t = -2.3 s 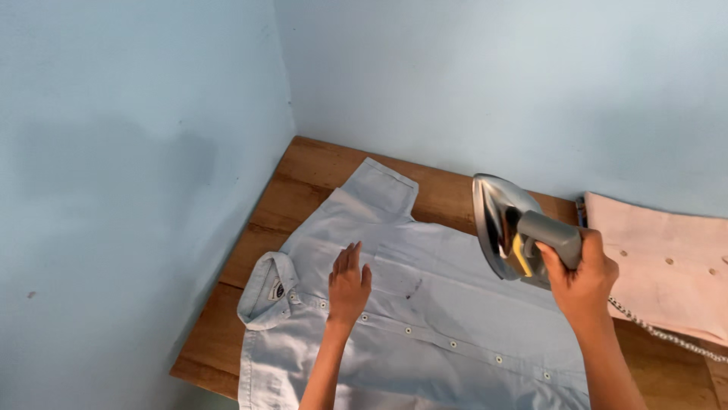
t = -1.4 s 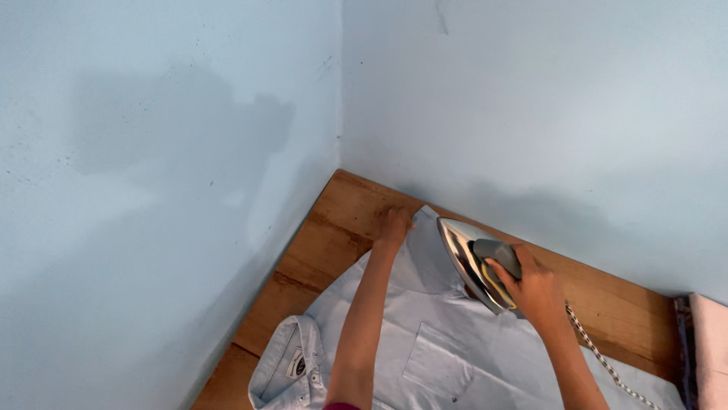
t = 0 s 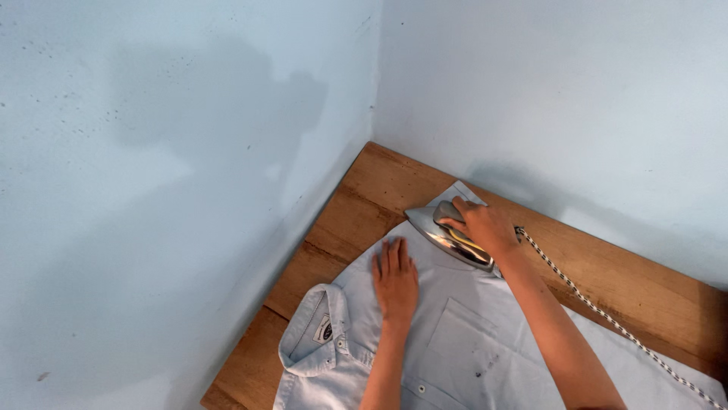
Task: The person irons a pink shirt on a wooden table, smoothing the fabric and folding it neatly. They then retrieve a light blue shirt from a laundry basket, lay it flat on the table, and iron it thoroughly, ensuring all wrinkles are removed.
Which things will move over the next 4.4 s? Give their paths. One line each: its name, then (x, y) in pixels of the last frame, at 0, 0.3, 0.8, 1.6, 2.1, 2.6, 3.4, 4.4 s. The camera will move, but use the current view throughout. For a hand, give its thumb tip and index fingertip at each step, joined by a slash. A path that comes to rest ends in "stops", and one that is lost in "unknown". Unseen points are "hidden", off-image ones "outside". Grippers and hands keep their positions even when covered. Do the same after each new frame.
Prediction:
grey and chrome clothes iron: (453, 236) (460, 229) (461, 240) (463, 223) (454, 242) (463, 223) (467, 235) (415, 297)
light blue short-sleeved shirt: (478, 370) (478, 370) (478, 370) (478, 370) (478, 370) (478, 370) (478, 370) (463, 368)
left hand: (410, 259)/(401, 240) (412, 263)/(399, 239) (413, 263)/(396, 241) (410, 260)/(394, 241) (402, 260)/(392, 247) (401, 260)/(391, 247) (401, 259)/(390, 245) (364, 256)/(353, 253)
right hand: (442, 221)/(460, 204) (448, 214)/(467, 196) (454, 233)/(468, 210) (453, 206)/(473, 190) (447, 234)/(463, 214) (453, 210)/(473, 190) (463, 226)/(479, 207) (407, 278)/(428, 259)

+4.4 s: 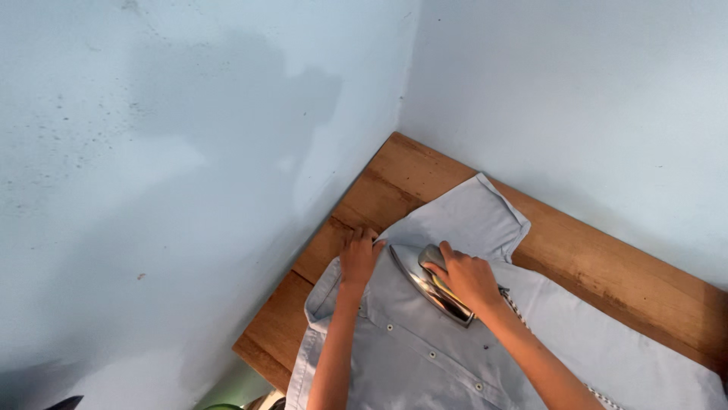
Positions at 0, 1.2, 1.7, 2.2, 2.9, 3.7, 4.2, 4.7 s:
grey and chrome clothes iron: (432, 281) (429, 298) (438, 318) (455, 335) (499, 339) (535, 325) (566, 350) (519, 359)
light blue short-sleeved shirt: (472, 353) (471, 363) (471, 370) (479, 396) stops
left hand: (384, 242)/(374, 238) (385, 239)/(376, 239) (380, 268)/(382, 257) (385, 285)/(377, 260) (425, 294)/(423, 267) (461, 290)/(464, 265) (459, 293)/(464, 270) (449, 303)/(459, 281)
right hand: (426, 263)/(447, 247) (419, 288)/(434, 265) (428, 306)/(445, 285) (449, 330)/(465, 304) (494, 324)/(523, 317) (531, 310)/(562, 296) (560, 332)/(589, 324) (515, 347)/(540, 331)

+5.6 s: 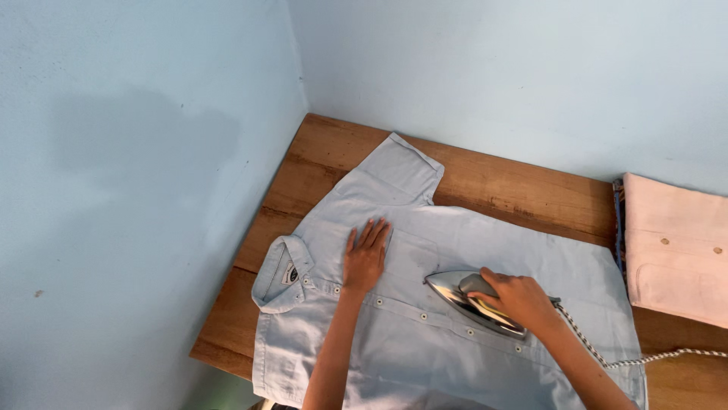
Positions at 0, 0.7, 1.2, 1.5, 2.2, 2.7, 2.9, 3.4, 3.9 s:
grey and chrome clothes iron: (477, 301) (486, 265) (508, 268) (501, 298) (513, 314) (526, 285) (539, 281) (569, 299) (506, 313)
left hand: (382, 245)/(387, 224) (425, 247)/(426, 224) (425, 248)/(427, 225) (423, 249)/(425, 227) (422, 260)/(425, 237) (462, 259)/(464, 234) (463, 259)/(466, 233) (462, 258)/(465, 233) (443, 256)/(450, 235)
right hand: (470, 297)/(485, 274) (479, 249)/(502, 236) (500, 255)/(523, 240) (493, 294)/(507, 274) (508, 305)/(530, 290) (520, 266)/(548, 265) (533, 262)/(564, 264) (562, 276)/(594, 279) (498, 308)/(515, 291)

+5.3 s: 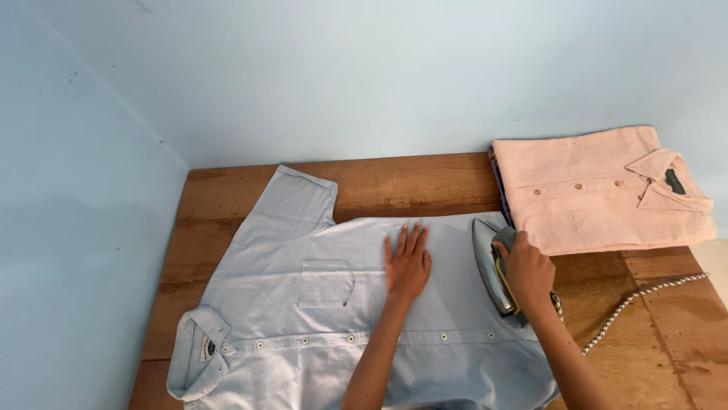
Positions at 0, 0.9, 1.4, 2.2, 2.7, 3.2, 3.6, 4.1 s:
grey and chrome clothes iron: (500, 266) (589, 285) (627, 299) (626, 287) stops
light blue short-sleeved shirt: (353, 330) (353, 330) (353, 330) (362, 327) (364, 318) (362, 270) (360, 246) (355, 247)
left hand: (428, 253)/(424, 228) (463, 268)/(455, 239) (562, 313)/(552, 272) (317, 302)/(301, 276) (304, 279)/(298, 258) (303, 230)/(298, 211) (304, 205)/(300, 186) (300, 251)/(287, 230)
right hand: (493, 243)/(520, 252) (605, 278)/(628, 288) (654, 314)/(659, 314) (453, 301)/(456, 268) (438, 283)/(439, 251) (427, 231)/(429, 201) (427, 211)/(430, 183) (401, 231)/(402, 200)

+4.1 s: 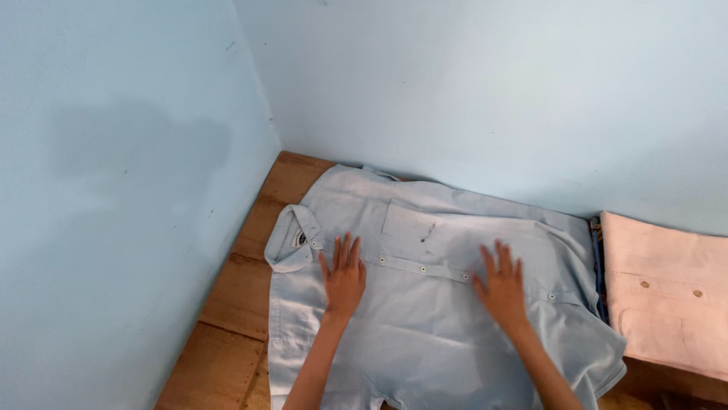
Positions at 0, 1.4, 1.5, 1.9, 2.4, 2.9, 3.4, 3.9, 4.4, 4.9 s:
grey and chrome clothes iron: outside outside outside outside outside outside outside outside (604, 334) (425, 282)
light blue short-sleeved shirt: (423, 279) (427, 288) (427, 288) (414, 298) (414, 290) stops
left hand: (361, 264)/(355, 240) (386, 379)/(410, 355) (378, 378)/(402, 356) (366, 401)/(389, 373) (475, 346)/(478, 315) (477, 351)/(477, 318) (492, 374)/(489, 335) outside/(603, 384) (502, 376)/(524, 348) (300, 319)/(294, 295)
right hand: (471, 277)/(482, 246) outside/(512, 379) outside/(540, 382) outside (530, 357)/(556, 335) (529, 349)/(554, 327) (567, 408)/(600, 392) outside (645, 358)/(669, 365) (433, 291)/(452, 276)

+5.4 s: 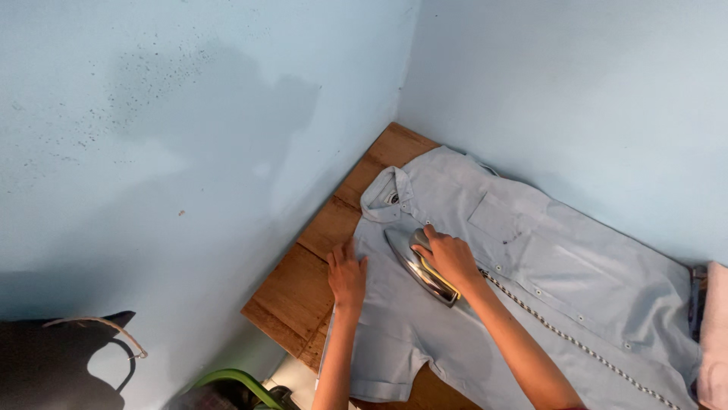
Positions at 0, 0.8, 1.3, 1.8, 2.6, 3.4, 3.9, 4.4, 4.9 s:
grey and chrome clothes iron: (422, 264) (417, 259) (412, 261) (408, 276) (428, 287) (452, 288) (440, 322) (463, 337) (501, 320)
left hand: (367, 260)/(353, 240) (364, 230)/(347, 207) (358, 237)/(340, 214) (359, 247)/(338, 221) (364, 255)/(364, 233) (393, 251)/(389, 228) (392, 252)/(390, 229) (390, 253)/(389, 231) (400, 258)/(401, 237)
right hand: (414, 247)/(430, 232) (408, 242)/(423, 225) (403, 251)/(417, 233) (399, 262)/(411, 243) (421, 263)/(441, 256) (441, 273)/(459, 258) (433, 310)/(449, 288) (453, 327)/(474, 314) (493, 298)/(518, 294)

